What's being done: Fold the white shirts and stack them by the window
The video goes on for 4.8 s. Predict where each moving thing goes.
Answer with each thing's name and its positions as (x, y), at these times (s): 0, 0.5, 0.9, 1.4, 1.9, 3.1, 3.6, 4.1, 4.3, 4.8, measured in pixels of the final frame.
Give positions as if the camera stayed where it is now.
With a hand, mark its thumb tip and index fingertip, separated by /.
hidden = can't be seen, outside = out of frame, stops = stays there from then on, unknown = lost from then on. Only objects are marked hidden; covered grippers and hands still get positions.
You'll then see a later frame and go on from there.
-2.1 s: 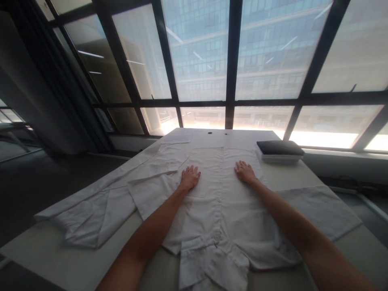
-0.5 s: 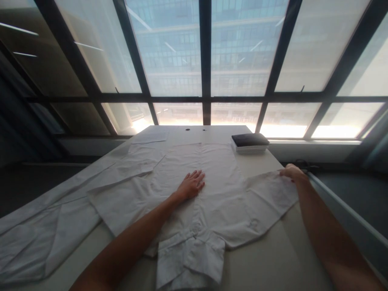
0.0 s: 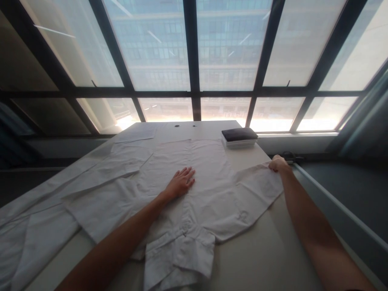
right hand: (270, 169)/(270, 167) (267, 161)/(267, 159) (235, 158)/(233, 153) (244, 157)/(249, 155) unknown

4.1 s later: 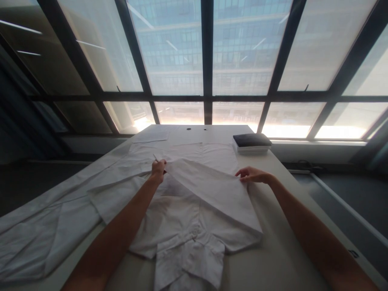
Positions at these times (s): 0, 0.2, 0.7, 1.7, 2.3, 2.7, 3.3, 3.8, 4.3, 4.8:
right hand: (240, 181)/(236, 178) (238, 183)/(235, 179) (238, 182)/(233, 174) (241, 189)/(237, 179) (238, 181)/(237, 183) (234, 178)/(233, 178) (188, 167)/(191, 169) (192, 163)/(194, 163) (214, 169)/(215, 172) (235, 178)/(234, 179)

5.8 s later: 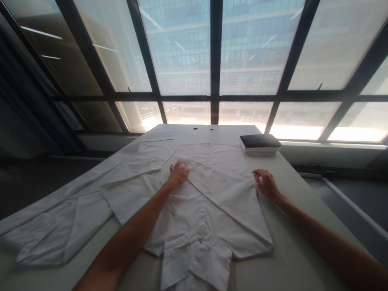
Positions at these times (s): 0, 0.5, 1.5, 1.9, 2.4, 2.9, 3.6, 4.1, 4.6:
left hand: (190, 170)/(191, 165) (249, 201)/(251, 185) (215, 175)/(216, 169) (217, 179)/(214, 169) (199, 163)/(196, 158) (209, 173)/(207, 165) (208, 172)/(207, 165) (210, 175)/(210, 166) (199, 169)/(199, 163)
right hand: (254, 176)/(252, 174) (250, 179)/(248, 173) (231, 200)/(229, 186) (235, 207)/(234, 191) (241, 236)/(230, 213) (232, 221)/(225, 204) (235, 182)/(237, 173) (229, 188)/(225, 177) (226, 194)/(222, 183)

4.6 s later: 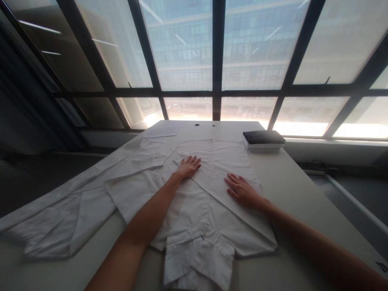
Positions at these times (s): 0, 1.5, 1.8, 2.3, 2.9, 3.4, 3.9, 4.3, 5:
right hand: (228, 191)/(225, 179) (228, 190)/(225, 179) (230, 185)/(230, 175) (244, 174)/(243, 165) (244, 230)/(232, 209) (232, 203)/(225, 189) (217, 180)/(216, 170) (220, 179)/(219, 169) (221, 179)/(220, 169)

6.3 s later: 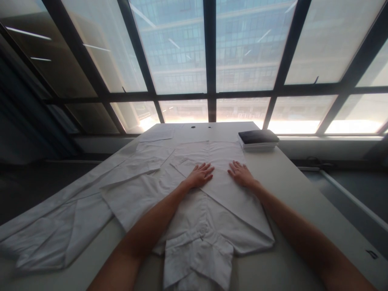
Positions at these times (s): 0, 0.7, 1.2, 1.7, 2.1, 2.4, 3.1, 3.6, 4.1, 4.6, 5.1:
right hand: (229, 171)/(230, 164) (219, 180)/(218, 170) (220, 180)/(219, 170) (220, 180)/(219, 170) (220, 180)/(219, 170) (221, 179)/(218, 170) (221, 179)/(219, 170) (226, 174)/(226, 167) (234, 168)/(235, 162) (220, 179)/(218, 170) (226, 175)/(226, 167)

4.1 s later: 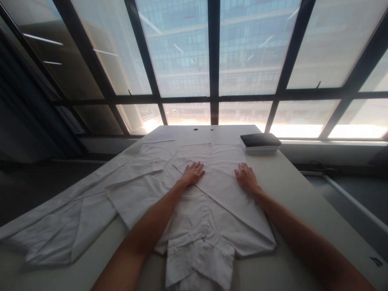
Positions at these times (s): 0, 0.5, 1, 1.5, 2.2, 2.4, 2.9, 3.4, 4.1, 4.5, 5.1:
right hand: (236, 171)/(237, 164) (222, 181)/(220, 172) (227, 177)/(228, 169) (228, 177)/(228, 170) (230, 176)/(231, 169) (230, 176)/(231, 169) (230, 176)/(231, 169) (230, 176)/(230, 170) (233, 173)/(234, 167) (237, 172)/(242, 165) (223, 179)/(222, 171)

